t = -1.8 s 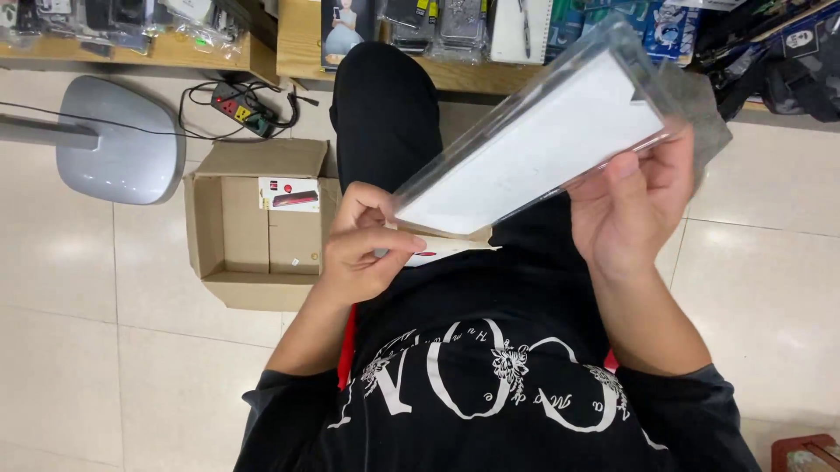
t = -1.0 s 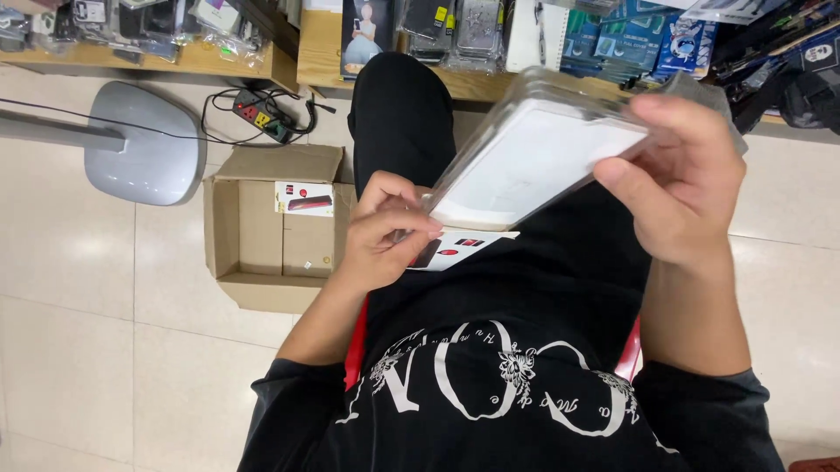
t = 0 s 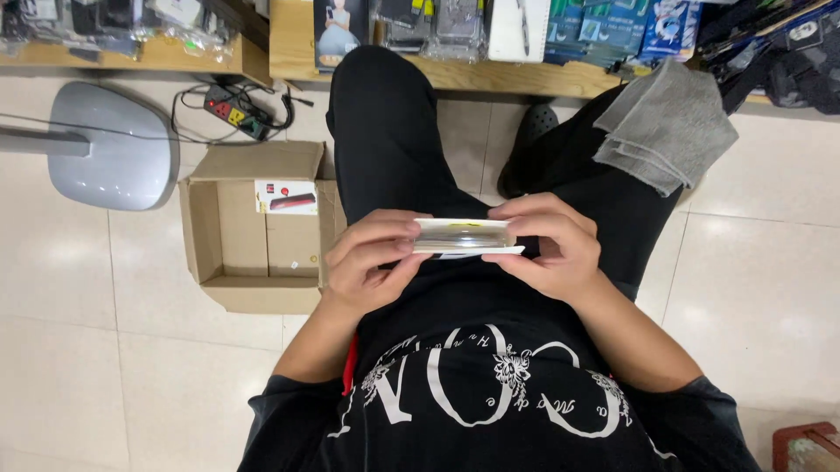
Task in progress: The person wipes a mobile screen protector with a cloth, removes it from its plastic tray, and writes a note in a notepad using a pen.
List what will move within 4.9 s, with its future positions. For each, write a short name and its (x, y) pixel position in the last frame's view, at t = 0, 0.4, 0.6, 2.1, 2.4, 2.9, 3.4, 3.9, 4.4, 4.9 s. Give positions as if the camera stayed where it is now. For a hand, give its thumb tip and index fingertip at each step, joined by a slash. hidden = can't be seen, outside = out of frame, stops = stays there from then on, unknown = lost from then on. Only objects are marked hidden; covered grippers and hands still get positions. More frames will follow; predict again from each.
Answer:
white screen protector box: (459, 239) (452, 265) (455, 264) (464, 234) (416, 223) (367, 189) (311, 156) (374, 152) (380, 155) (366, 157)
white spiral notepad: (517, 29) (517, 29) (517, 29) (517, 29) (517, 29) (517, 29) (517, 29) (517, 29) outside (241, 11)
black and clear pen: (524, 24) (524, 24) (524, 24) (524, 24) (524, 24) (524, 24) (524, 24) (524, 24) (521, 11) (510, 42)
left hand: (430, 251)/(414, 248) (427, 283)/(439, 288) (433, 283)/(441, 282) (456, 247)/(454, 234) (386, 205)/(364, 196) (368, 202)/(352, 184) (307, 181)/(286, 150) (362, 164)/(321, 128) (367, 173)/(332, 144) (426, 203)/(420, 142)
right hand: (481, 254)/(503, 230) (488, 286)/(490, 275) (509, 286)/(502, 273) (473, 248)/(467, 234) (453, 263)/(460, 206) (476, 217)/(460, 197) (513, 170)/(503, 154) (519, 75)/(508, 26) (523, 43)/(525, 27) (556, 108)/(530, 67)

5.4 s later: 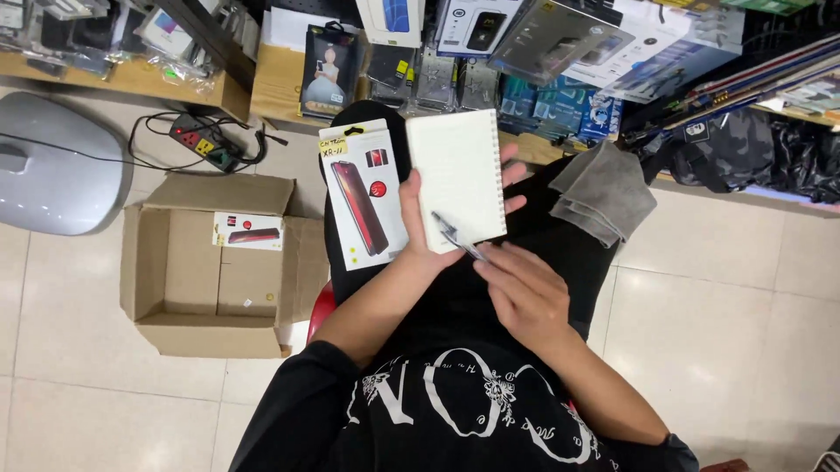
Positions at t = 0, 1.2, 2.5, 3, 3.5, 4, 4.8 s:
white spiral notepad: (457, 178) (492, 249) (496, 281) (499, 286) stops
black and clear pen: (467, 244) (554, 261) (554, 302) (550, 310) stops
left hand: (411, 171)/(483, 137) (463, 231)/(506, 205) (439, 239)/(514, 203) (447, 246)/(531, 213) (446, 244)/(525, 212) (448, 246)/(533, 212) (446, 244)/(525, 215)
right hand: (486, 272)/(471, 264) (518, 259)/(529, 232) (486, 258)/(500, 259) (488, 259)/(496, 271) (491, 257)/(499, 274) (491, 262)/(499, 279) (496, 258)/(506, 280)

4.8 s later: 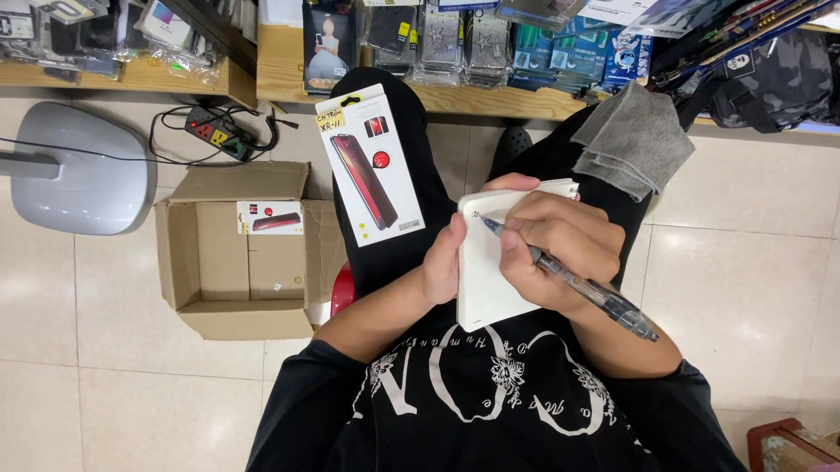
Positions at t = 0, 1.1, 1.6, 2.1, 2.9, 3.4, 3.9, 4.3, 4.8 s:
black and clear pen: (568, 278) (574, 272) (586, 274) (583, 273) (587, 274) (595, 270) stops
right hand: (501, 224)/(516, 247) (507, 223)/(521, 246) (520, 222)/(531, 247) (514, 218)/(525, 246) (515, 219)/(529, 249) (531, 215)/(539, 243) (531, 215)/(544, 248) stops

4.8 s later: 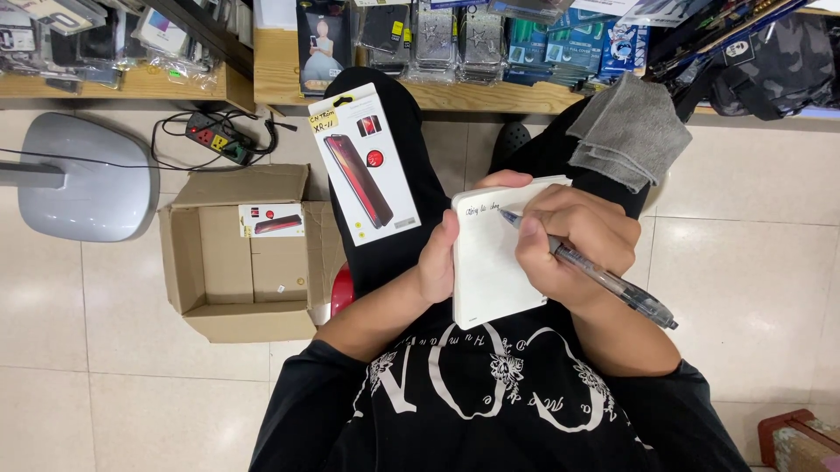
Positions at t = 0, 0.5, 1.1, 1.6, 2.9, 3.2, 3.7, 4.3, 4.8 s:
black and clear pen: (588, 267) (599, 263) (595, 259) (597, 263) (597, 255) (615, 256) (615, 248) (595, 263) (596, 262)
left hand: (441, 211)/(523, 175) (440, 204)/(525, 172) (438, 205)/(523, 170) (438, 206)/(524, 171) (438, 205)/(523, 173) (437, 201)/(521, 165) (463, 249)/(521, 155) (461, 261)/(516, 167) (463, 260)/(518, 167)
right hand: (522, 207)/(537, 242) (534, 204)/(549, 237) (527, 205)/(540, 232) (530, 205)/(545, 236) (527, 204)/(540, 234) (548, 203)/(559, 228) (533, 208)/(553, 212) (529, 210)/(538, 230) (530, 208)/(541, 235)

